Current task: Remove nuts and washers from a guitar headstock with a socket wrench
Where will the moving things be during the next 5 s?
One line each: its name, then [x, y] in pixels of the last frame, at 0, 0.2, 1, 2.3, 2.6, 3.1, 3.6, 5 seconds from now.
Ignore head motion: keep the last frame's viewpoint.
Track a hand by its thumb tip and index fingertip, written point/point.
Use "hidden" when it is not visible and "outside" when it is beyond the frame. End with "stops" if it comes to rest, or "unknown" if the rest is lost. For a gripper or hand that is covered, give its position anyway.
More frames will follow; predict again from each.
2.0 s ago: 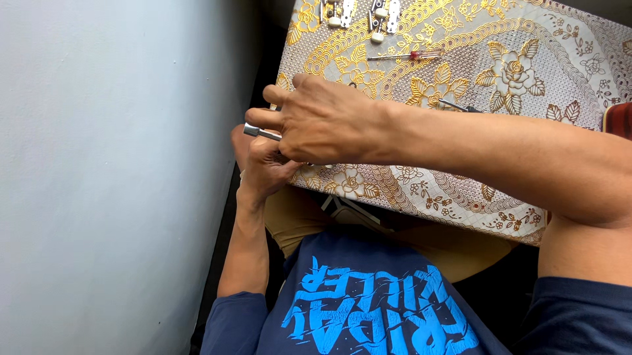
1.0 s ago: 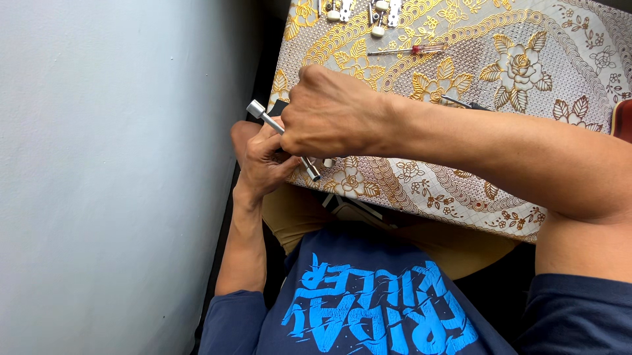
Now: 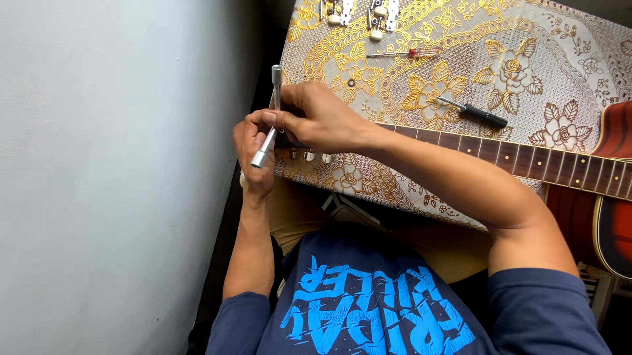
left hand: [257, 135]/[277, 120] [257, 134]/[273, 136] [285, 132]/[287, 128] [290, 140]/[280, 138] [287, 137]/[280, 136] [284, 140]/[276, 133] [291, 142]/[283, 138] [286, 145]/[282, 137]
right hand: [261, 119]/[272, 133] [261, 119]/[270, 136] [280, 131]/[276, 135] [274, 141]/[279, 139] [269, 140]/[275, 141] [273, 141]/[281, 135] [275, 145]/[279, 139] [278, 149]/[281, 138]

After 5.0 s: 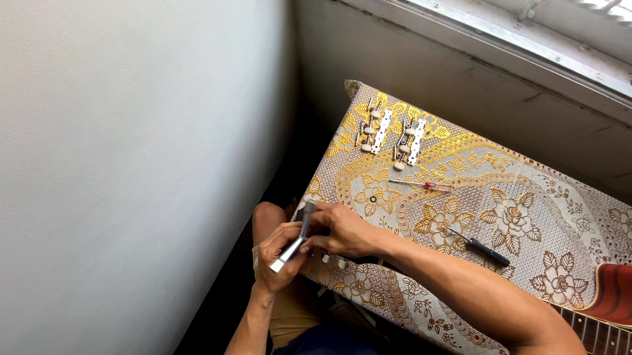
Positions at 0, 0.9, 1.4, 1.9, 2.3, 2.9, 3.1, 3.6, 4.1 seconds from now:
silver Y-shaped socket wrench: [301, 239] [299, 240] [304, 239] [304, 219] [301, 227] [303, 230] stops
left hand: [308, 246]/[307, 239] [313, 245]/[309, 244] [311, 244]/[306, 242] [298, 239]/[308, 237] [298, 241]/[302, 231] [310, 240]/[310, 235] stops
right hand: [302, 252]/[306, 240] [302, 242]/[310, 247] [305, 243]/[308, 243] [302, 229]/[303, 231] [301, 224]/[304, 224] [304, 227]/[300, 227] [304, 227]/[302, 230] [302, 229]/[304, 224] [309, 243]/[308, 244]

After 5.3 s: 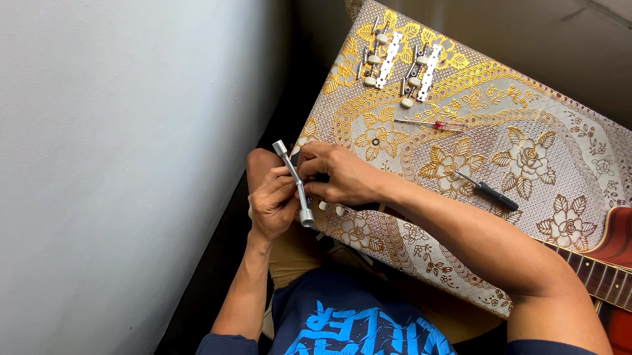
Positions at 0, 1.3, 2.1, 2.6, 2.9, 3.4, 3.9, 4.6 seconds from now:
silver Y-shaped socket wrench: [299, 183] [296, 164] [297, 184] stops
left hand: [306, 186]/[309, 185] [293, 184]/[287, 163] [308, 189]/[304, 185] [308, 188]/[308, 180] [311, 193]/[306, 184] [308, 188]/[309, 182] [311, 191]/[314, 187] [304, 191]/[313, 187]
right hand: [301, 189]/[310, 190] [297, 164]/[298, 166] [296, 181]/[302, 184] [304, 189]/[296, 182] [303, 188]/[302, 187] [294, 192]/[290, 185] [297, 192]/[284, 184] [296, 192]/[297, 192]

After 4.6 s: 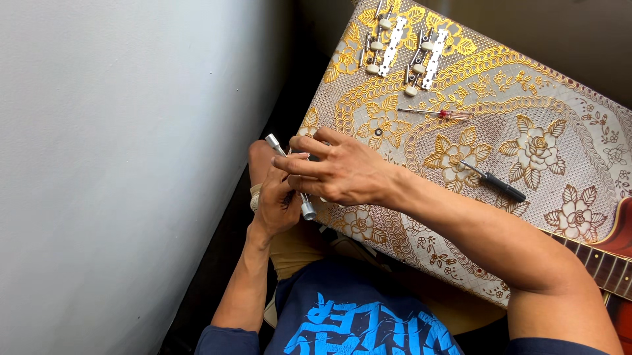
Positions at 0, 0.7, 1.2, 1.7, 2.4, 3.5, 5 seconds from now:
silver Y-shaped socket wrench: [297, 176] [297, 162] [316, 138] [327, 123] [314, 145] [304, 143] [307, 143]
left hand: [305, 182]/[313, 178] [310, 187]/[313, 175] [310, 185]/[309, 166] [300, 162]/[301, 146] [308, 153]/[311, 147] [321, 151]/[316, 151] [323, 155]/[319, 156]
right hand: [296, 183]/[297, 183] [289, 169]/[286, 165] [309, 132]/[313, 142] [323, 135]/[328, 124] [312, 145]/[314, 147] [304, 154]/[314, 146] [305, 152]/[315, 150]

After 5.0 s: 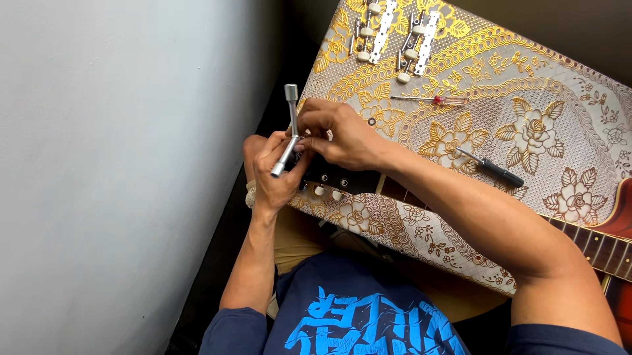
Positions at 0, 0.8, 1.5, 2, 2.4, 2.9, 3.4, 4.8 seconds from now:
silver Y-shaped socket wrench: [295, 136] [294, 138] [293, 138] [282, 150] [294, 140] [293, 137] stops
left hand: [314, 148]/[309, 149] [310, 150]/[305, 147] [312, 152]/[306, 148] [316, 150]/[305, 147] [311, 150]/[309, 147] [310, 149]/[303, 145] [310, 150]/[304, 151] [299, 151]/[304, 145]

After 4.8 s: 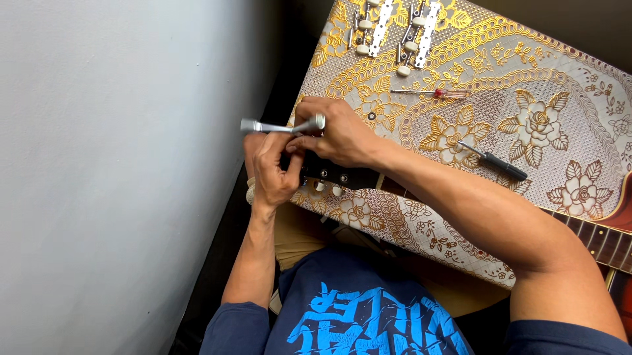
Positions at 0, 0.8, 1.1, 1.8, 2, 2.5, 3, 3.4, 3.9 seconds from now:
silver Y-shaped socket wrench: [291, 130] [308, 91] [308, 98] [307, 125] [299, 130] [295, 134] stops
left hand: [298, 147]/[304, 140] [315, 143]/[308, 136] [313, 144]/[313, 135] [291, 143]/[295, 129] [302, 141]/[304, 131] [306, 145]/[305, 143] [310, 145]/[304, 144] [311, 142]/[313, 134] [312, 144]/[302, 138]
right hand: [293, 145]/[302, 133] [311, 95]/[310, 100] [301, 107]/[303, 93] [309, 120]/[311, 120] [302, 127]/[303, 128] [302, 121]/[294, 126] [291, 129]/[288, 132] [319, 137]/[301, 131] [295, 143]/[300, 133]

